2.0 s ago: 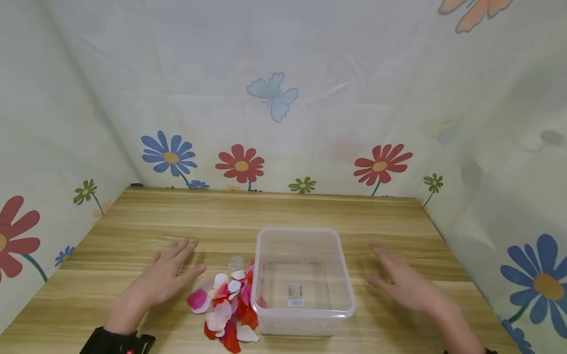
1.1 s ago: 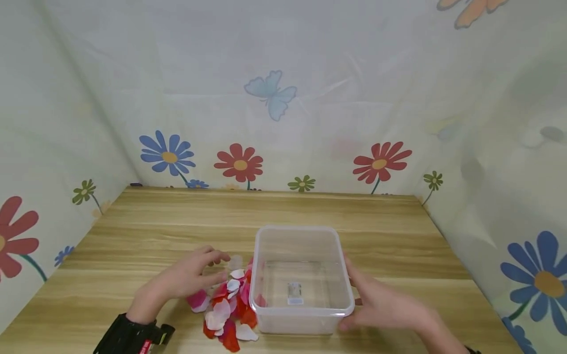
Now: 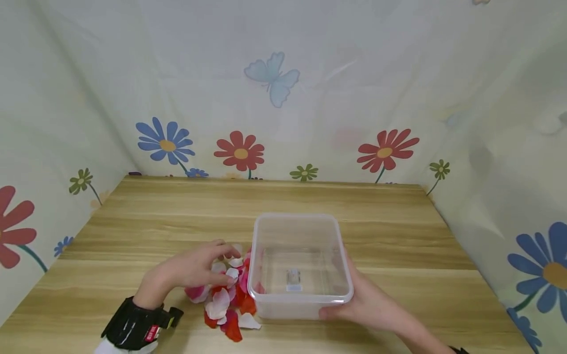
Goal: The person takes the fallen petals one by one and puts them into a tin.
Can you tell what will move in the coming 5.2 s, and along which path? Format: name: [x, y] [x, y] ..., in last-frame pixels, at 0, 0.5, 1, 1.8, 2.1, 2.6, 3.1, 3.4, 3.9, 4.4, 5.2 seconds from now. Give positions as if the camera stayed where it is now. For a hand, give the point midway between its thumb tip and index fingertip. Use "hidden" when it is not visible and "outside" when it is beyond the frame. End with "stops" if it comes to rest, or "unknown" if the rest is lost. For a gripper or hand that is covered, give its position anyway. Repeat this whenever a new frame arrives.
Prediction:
small white petal: [232, 273] [231, 274] [232, 270] [240, 245] [241, 235] [259, 228] [275, 240] [274, 245] [275, 267] stops
left hand: [243, 267] [242, 272] [241, 265] [241, 245] [240, 236] [255, 229] [273, 239] [277, 242] [272, 239] [253, 236] [228, 277]

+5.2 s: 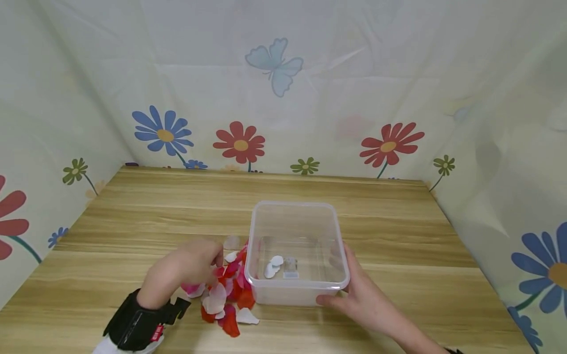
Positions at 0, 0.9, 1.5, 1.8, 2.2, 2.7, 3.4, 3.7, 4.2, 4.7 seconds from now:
pink and cream petal: hidden [220, 270] [225, 248] [231, 234] [242, 223] [264, 239] [269, 268] stops
left hand: [227, 273] [230, 266] [234, 244] [238, 233] [246, 222] [267, 237] [256, 233] [246, 242] [230, 279] [231, 285]

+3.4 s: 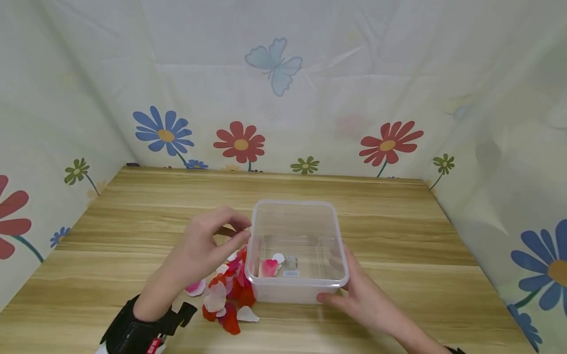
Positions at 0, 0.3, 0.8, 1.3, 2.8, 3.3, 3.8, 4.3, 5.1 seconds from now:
pale pink petal: [216, 295] [216, 295] [216, 295] [216, 295] [208, 289] [207, 288] [212, 269] [227, 234] hidden
left hand: [256, 231] [246, 240] [230, 277] [231, 284] [223, 279] [220, 280] [222, 267] [239, 235] [266, 233]

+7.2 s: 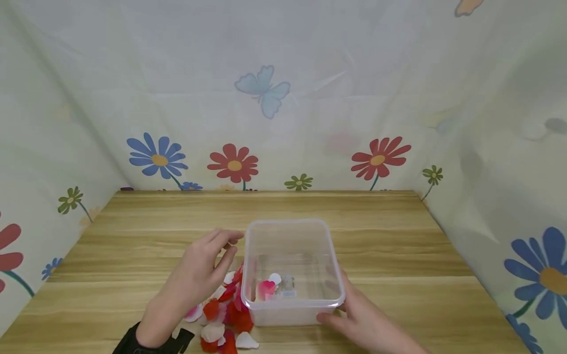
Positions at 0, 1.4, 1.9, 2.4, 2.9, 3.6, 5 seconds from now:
magenta petal: hidden hidden hidden hidden [228, 278] [230, 272] [249, 250]
left hand: [248, 243] [240, 262] [241, 271] [240, 281] [238, 282] [229, 271] [252, 251]

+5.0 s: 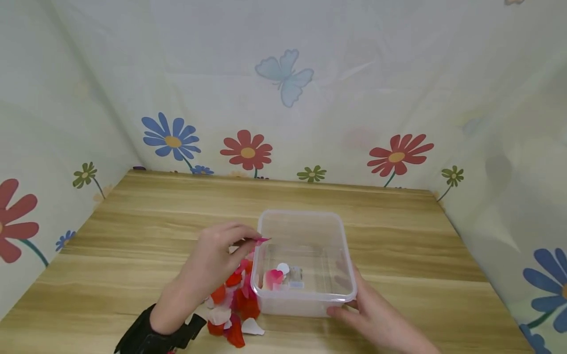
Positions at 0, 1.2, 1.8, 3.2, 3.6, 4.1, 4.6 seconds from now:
magenta petal: [260, 241] [288, 255] stops
off-white petal: hidden [232, 264] [233, 263] [240, 239] [256, 235] [273, 267] [274, 299]
left hand: [265, 242] [251, 238] [238, 263] [251, 242] [267, 239] [279, 253] [271, 245]

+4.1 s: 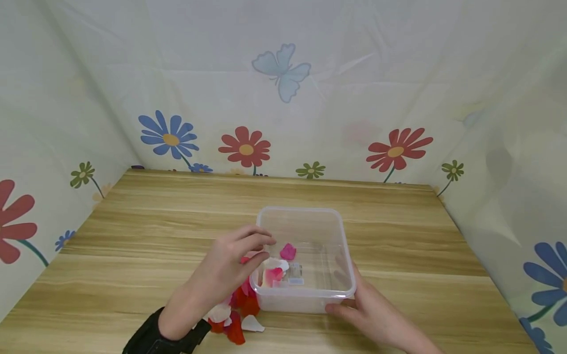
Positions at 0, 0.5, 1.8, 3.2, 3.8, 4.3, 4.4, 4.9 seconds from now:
off-white petal: [272, 265] [273, 296] stops
orange-red petal: hidden hidden hidden hidden [222, 247] [251, 242] [257, 245] [272, 258]
left hand: [278, 250] [270, 242] [230, 288] [231, 267] [237, 251] [262, 239] [267, 242] [281, 257]

